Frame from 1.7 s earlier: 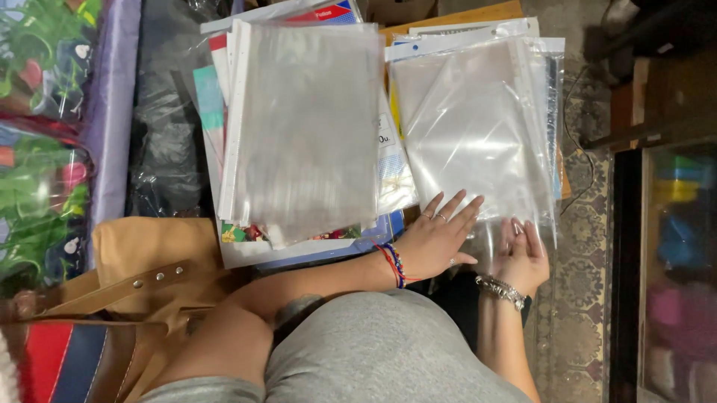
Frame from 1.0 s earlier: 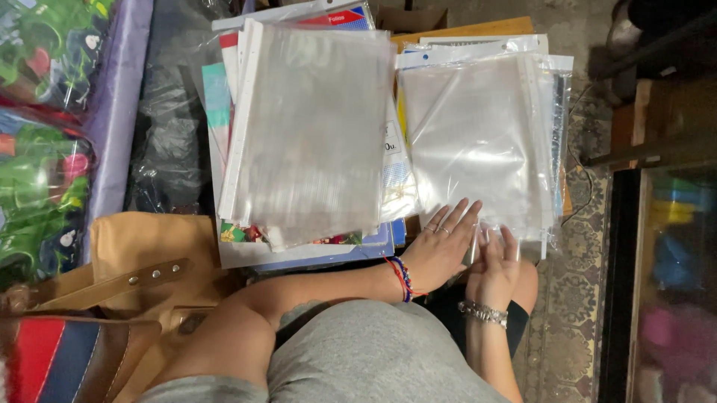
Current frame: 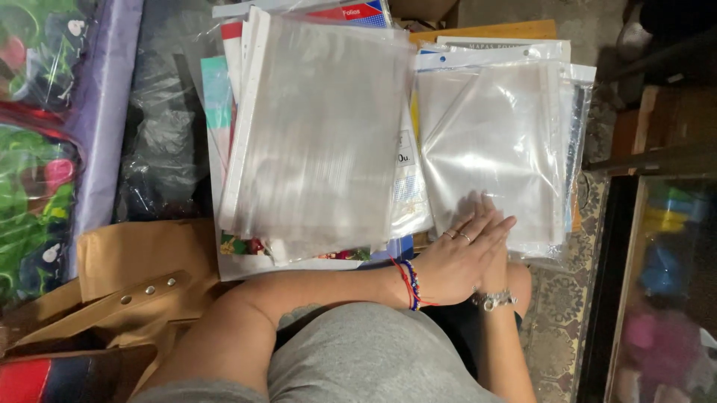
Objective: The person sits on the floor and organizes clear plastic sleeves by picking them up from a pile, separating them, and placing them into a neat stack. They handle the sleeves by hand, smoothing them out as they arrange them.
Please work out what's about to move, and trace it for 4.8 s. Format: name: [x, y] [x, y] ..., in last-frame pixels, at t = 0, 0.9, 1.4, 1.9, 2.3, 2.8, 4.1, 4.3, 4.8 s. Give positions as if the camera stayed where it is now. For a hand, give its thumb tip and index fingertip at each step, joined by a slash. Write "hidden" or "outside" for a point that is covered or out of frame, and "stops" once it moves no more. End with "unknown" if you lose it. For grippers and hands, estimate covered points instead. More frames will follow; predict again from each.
clear plastic sleeve: hidden hidden hidden hidden hidden [329, 147] [461, 300] [480, 301] [541, 291]
clear plastic packaging bag: [491, 151] [497, 146] [500, 139] [500, 140] [496, 148] [502, 176] stops
left hand: [487, 266]/[504, 233] [489, 269]/[517, 233] [488, 262]/[522, 225] [489, 252]/[521, 222] [482, 260]/[501, 244] [359, 257]/[361, 162] [509, 335]/[513, 323] [529, 392]/[525, 393] [486, 353]/[490, 321]
right hand: [472, 225]/[479, 202] [435, 134]/[436, 103] [439, 126]/[439, 84] [433, 126]/[436, 89] [490, 212]/[515, 186] [467, 301]/[467, 291] [445, 359]/[476, 314] [478, 339]/[485, 314] [570, 334]/[554, 306]

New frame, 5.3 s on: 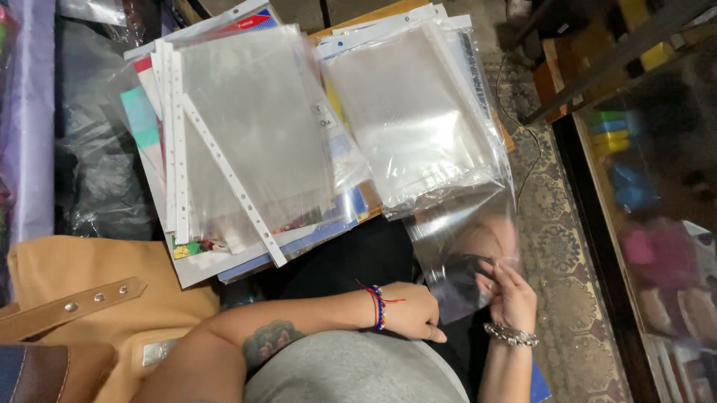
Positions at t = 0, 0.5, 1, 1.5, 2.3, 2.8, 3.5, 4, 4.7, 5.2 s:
clear plastic sleeve: [462, 229] [487, 264] [489, 279] [501, 276] [508, 255] [473, 240] [429, 144] [427, 131] [418, 118] [411, 107]
clear plastic packaging bag: [409, 112] [407, 110] [409, 101] [400, 93] [397, 98] [398, 99] [393, 105] [388, 91] [398, 94] [389, 82]
left hand: [447, 328]/[420, 323] [423, 192]/[427, 201] [406, 201]/[417, 190] [420, 162]/[419, 160] [414, 169]/[463, 154] [421, 179]/[464, 165] [426, 189]/[461, 175] [424, 194]/[463, 160] [454, 175]/[462, 171] [451, 166]/[453, 168]
right hand: [497, 270]/[495, 264] [529, 309]/[534, 301] [520, 342]/[519, 327] [540, 343]/[536, 323] [530, 316]/[534, 301] [500, 274]/[504, 260] [452, 192]/[463, 177] [457, 179]/[461, 174] [405, 138]/[427, 107] [393, 80]/[419, 67]

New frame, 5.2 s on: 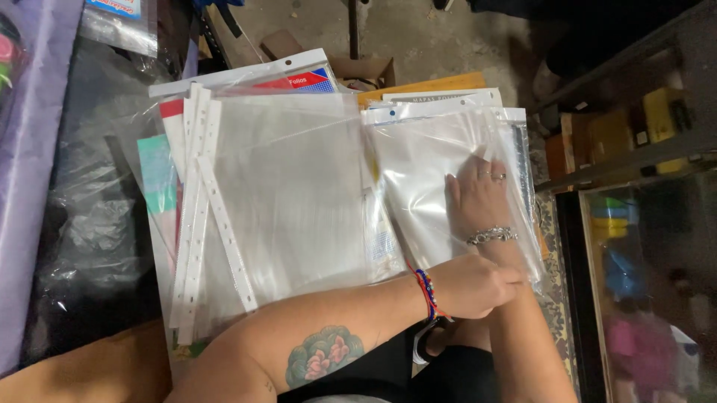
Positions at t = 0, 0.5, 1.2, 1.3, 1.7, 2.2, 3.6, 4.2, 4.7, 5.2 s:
clear plastic sleeve: [297, 213] [297, 213] [297, 213] [297, 213] [297, 213] [297, 213] [297, 213] [349, 252] [376, 275] [604, 400]
clear plastic packaging bag: [450, 193] [454, 192] [451, 194] [454, 193] [454, 191] [455, 197] [481, 262] stops
left hand: [498, 292]/[501, 295] [508, 300]/[502, 305] [504, 287]/[498, 297] [505, 288]/[498, 299] [505, 286]/[503, 299] [504, 297]/[510, 304] [525, 339]/[511, 256] [402, 399]/[440, 297] [434, 360]/[450, 358] [549, 362]/[567, 380]
right hand: [444, 175]/[470, 161] [438, 152]/[469, 133] [445, 147]/[477, 135] [444, 144]/[476, 134] [423, 138]/[473, 124] [453, 189]/[485, 163] [510, 347]/[553, 348] [500, 347]/[518, 337] [463, 342]/[466, 328] outside

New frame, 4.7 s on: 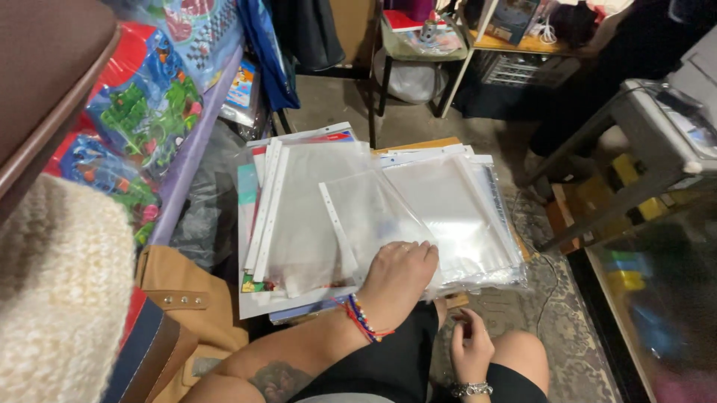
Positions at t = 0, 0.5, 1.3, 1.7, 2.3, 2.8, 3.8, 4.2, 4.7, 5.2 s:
clear plastic sleeve: [381, 229] [539, 292] [535, 321] [489, 316] [481, 337] [519, 358] [532, 398] [535, 369] [543, 326] [566, 383]
clear plastic sleeve: hidden [601, 278] [568, 299] [458, 225] [320, 238] [322, 221] stops
left hand: [418, 267]/[427, 261] [470, 220]/[477, 223] [502, 221]/[495, 231] [457, 215]/[431, 204] [287, 166]/[299, 156] [348, 177]/[341, 151] [517, 339]/[521, 347] [499, 288]/[505, 294] [484, 293]/[483, 286] [434, 288]/[454, 262]
right hand: [462, 324]/[462, 309] [546, 364]/[545, 340] [548, 390]/[547, 387] [521, 362]/[517, 356] [534, 385]/[530, 373] [567, 400]/[565, 391] outside outside [522, 392]/[520, 371] outside

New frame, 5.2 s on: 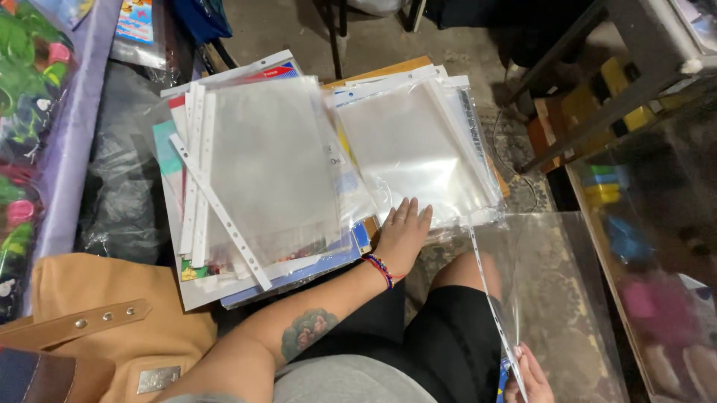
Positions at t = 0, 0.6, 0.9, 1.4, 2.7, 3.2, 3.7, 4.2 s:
clear plastic sleeve: [543, 308] [562, 310] [537, 315] [564, 300] [485, 280] [488, 279] [472, 267] [455, 217]
left hand: [410, 236]/[429, 207] [422, 204]/[430, 208] [403, 219]/[433, 207] [405, 205]/[445, 190] [391, 214]/[434, 204] [403, 227]/[409, 221] [410, 227]/[428, 219] [433, 245]/[432, 218]
right hand: [522, 360]/[521, 346] [540, 375]/[537, 359] [530, 388]/[528, 369] [524, 394]/[539, 361] [532, 339]/[527, 314] [532, 329]/[533, 310] [491, 315]/[494, 295] [474, 273]/[473, 248]

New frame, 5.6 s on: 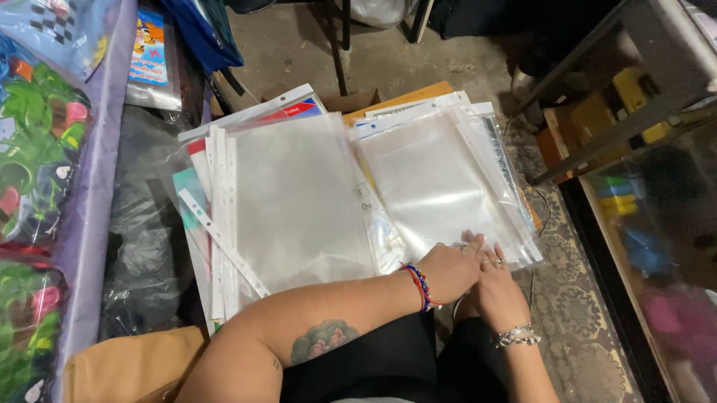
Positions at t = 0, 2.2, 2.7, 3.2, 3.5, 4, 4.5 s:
clear plastic sleeve: hidden [314, 234] [694, 345] [513, 288] [560, 336] [559, 306] [503, 263]
clear plastic packaging bag: [439, 185] [457, 197] [457, 197] [457, 197] [457, 197] [457, 197] [441, 186]
left hand: [465, 269]/[481, 248] [220, 170]/[205, 172] [610, 261]/[609, 274] [517, 364]/[508, 377] outside/[550, 394] [571, 364]/[557, 339] [462, 291]/[460, 244]

